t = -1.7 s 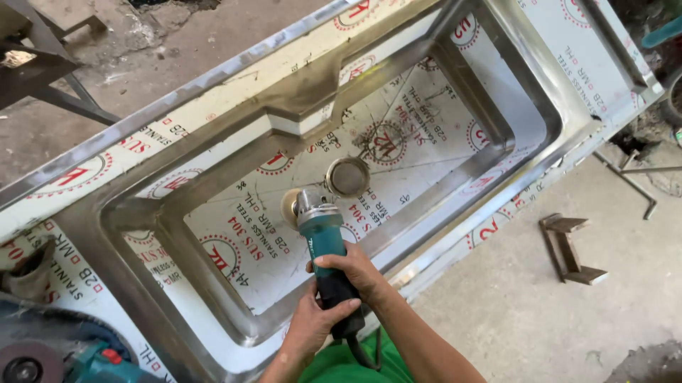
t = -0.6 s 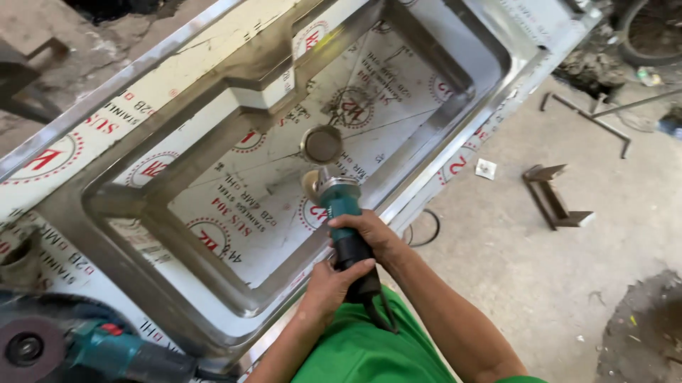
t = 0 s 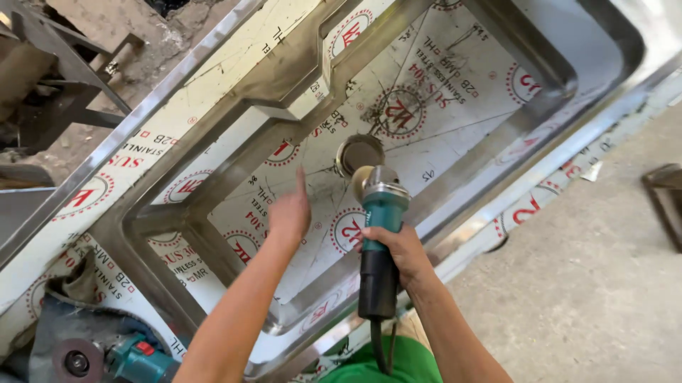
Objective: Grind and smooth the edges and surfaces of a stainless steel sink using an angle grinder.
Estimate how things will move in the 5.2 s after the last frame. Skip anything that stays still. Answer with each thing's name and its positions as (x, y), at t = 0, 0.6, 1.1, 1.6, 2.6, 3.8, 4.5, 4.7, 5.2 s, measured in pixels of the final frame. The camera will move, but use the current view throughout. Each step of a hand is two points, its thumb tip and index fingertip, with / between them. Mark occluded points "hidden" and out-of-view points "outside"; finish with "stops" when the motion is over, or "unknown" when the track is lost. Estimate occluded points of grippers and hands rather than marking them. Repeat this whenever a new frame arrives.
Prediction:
teal and black angle grinder with tan disc: (380, 239) (402, 208) (382, 176) (373, 117) (374, 122) (376, 112) (384, 108) (397, 116) (375, 116)
left hand: (303, 201)/(297, 168) (303, 145)/(313, 122) (313, 152)/(309, 153) (378, 141)/(377, 145) (378, 144)/(375, 142) (381, 134)/(381, 132) (387, 130)/(381, 130) (393, 125)/(390, 121) (372, 120)/(376, 119)
right hand: (367, 229)/(367, 230) (392, 200)/(388, 206) (371, 173)/(373, 176) (360, 117)/(369, 115) (360, 129)/(374, 120) (363, 120)/(375, 112) (370, 112)/(380, 109) (379, 109)/(396, 116) (363, 94)/(378, 114)

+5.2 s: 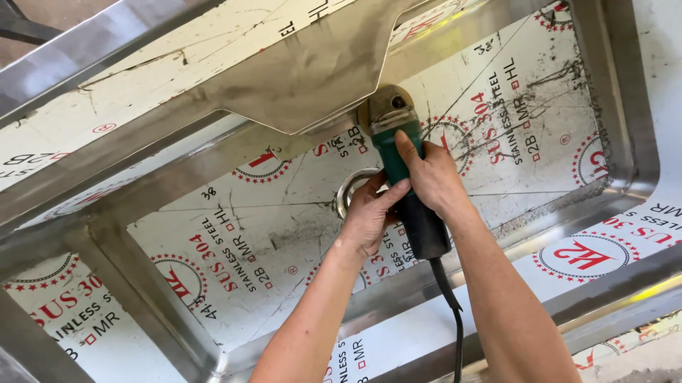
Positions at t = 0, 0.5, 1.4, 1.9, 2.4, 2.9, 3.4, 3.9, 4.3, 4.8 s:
teal and black angle grinder with tan disc: (406, 170) (405, 168) (408, 181) (404, 169) (405, 169) (389, 210) (392, 204) (390, 202) (387, 205) (349, 228)
left hand: (404, 185)/(403, 169) (403, 184)/(402, 169) (410, 200)/(406, 183) (401, 185)/(403, 170) (402, 184)/(403, 169) (391, 224)/(385, 206) (392, 215)/(386, 196) (389, 215)/(386, 196) (387, 216)/(384, 200) (349, 239)/(350, 221)
right hand: (400, 136)/(406, 161) (397, 137)/(407, 162) (406, 150)/(411, 169) (397, 135)/(407, 158) (399, 134)/(407, 158) (396, 175)/(393, 195) (400, 163)/(392, 188) (398, 163)/(391, 189) (397, 164)/(390, 189) (357, 190)/(355, 206)

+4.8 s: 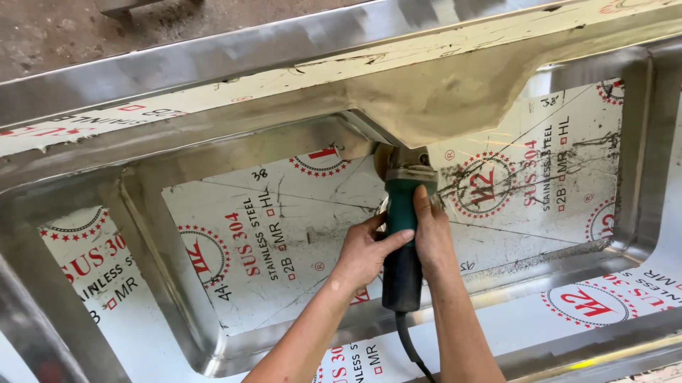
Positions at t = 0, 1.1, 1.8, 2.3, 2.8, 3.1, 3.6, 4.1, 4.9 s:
teal and black angle grinder with tan disc: (403, 223) (377, 226) (414, 225) (366, 225) (340, 220) (337, 222) (333, 220) (333, 225) (333, 228)
left hand: (409, 233)/(402, 217) (380, 242)/(372, 221) (416, 232)/(410, 218) (368, 240)/(359, 220) (341, 236)/(329, 214) (338, 237)/(325, 214) stops
right hand: (423, 189)/(405, 205) (395, 200)/(380, 216) (436, 190)/(416, 205) (381, 198)/(369, 214) (359, 195)/(343, 205) (357, 198)/(338, 211) (358, 194)/(337, 211) (352, 201)/(337, 216) (357, 196)/(337, 210)

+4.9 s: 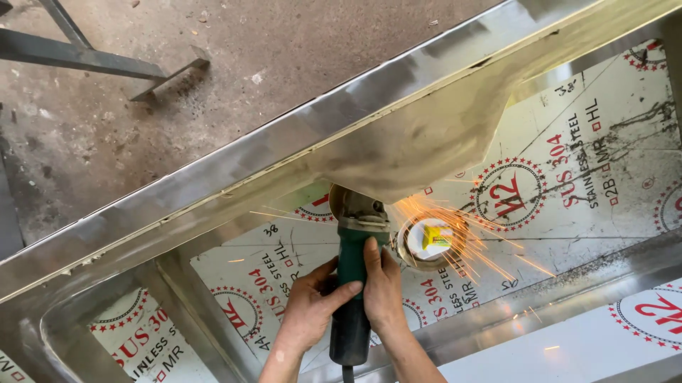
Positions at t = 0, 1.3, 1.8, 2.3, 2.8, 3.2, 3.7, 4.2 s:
teal and black angle grinder with tan disc: (355, 273) (344, 269) (370, 271) (364, 269) (406, 285) outside outside outside
left hand: (355, 285)/(345, 258) (343, 281)/(338, 255) (371, 290)/(361, 262) (366, 283)/(355, 257) (406, 306)/(396, 275) outside/(383, 373) outside outside/(376, 380)
right hand: (372, 239)/(357, 251) (356, 235)/(347, 251) (391, 244)/(377, 251) (382, 237)/(371, 249) (434, 252)/(408, 264) (559, 357)/(504, 361) outside outside

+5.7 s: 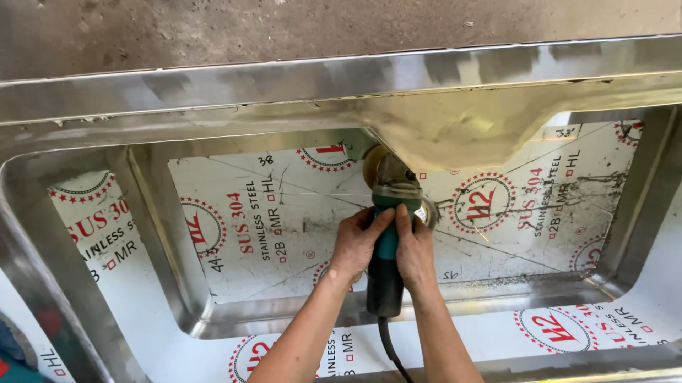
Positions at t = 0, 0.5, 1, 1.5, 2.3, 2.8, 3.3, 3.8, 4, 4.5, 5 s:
teal and black angle grinder with tan disc: (388, 229) (387, 231) (381, 231) (383, 230) (355, 218) (355, 233) (369, 325) outside outside stops
left hand: (387, 213)/(391, 214) (385, 213)/(389, 218) (380, 213)/(384, 215) (382, 212)/(387, 216) (360, 199)/(363, 200) (357, 214)/(358, 216) (353, 316)/(363, 297) (339, 376)/(360, 357) outside/(362, 371) outside outside
right hand: (400, 208)/(391, 215) (399, 209)/(390, 216) (393, 208)/(387, 213) (394, 207)/(387, 214) (374, 197)/(362, 207) (372, 207)/(359, 213) (364, 296)/(361, 295) (349, 381)/(358, 371) outside outside outside

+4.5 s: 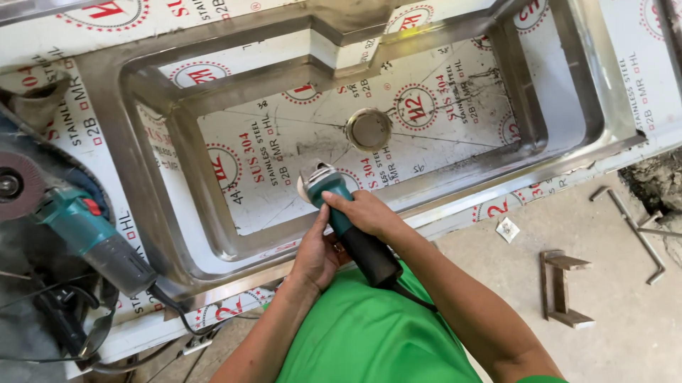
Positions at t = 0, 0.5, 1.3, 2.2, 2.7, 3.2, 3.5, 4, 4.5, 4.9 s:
teal and black angle grinder with tan disc: (348, 223) (353, 225) (341, 229) (351, 219) (354, 222) (328, 206) (284, 194) (275, 164) (287, 145) (251, 151)
left hand: (323, 208)/(345, 214) (329, 210)/(348, 216) (314, 217)/(333, 215) (327, 206)/(347, 211) (331, 215)/(347, 216) (324, 211)/(324, 200) (283, 204)/(286, 191) (257, 187)/(245, 176) (234, 149)/(221, 134) (227, 149)/(248, 153)
right hand: (328, 196)/(346, 220) (335, 199)/(345, 220) (318, 206)/(335, 224) (333, 195)/(345, 216) (335, 199)/(349, 218) (307, 197)/(317, 202) (263, 192)/(276, 187) (257, 169)/(278, 163) (270, 146)/(289, 146) (238, 154)/(251, 153)

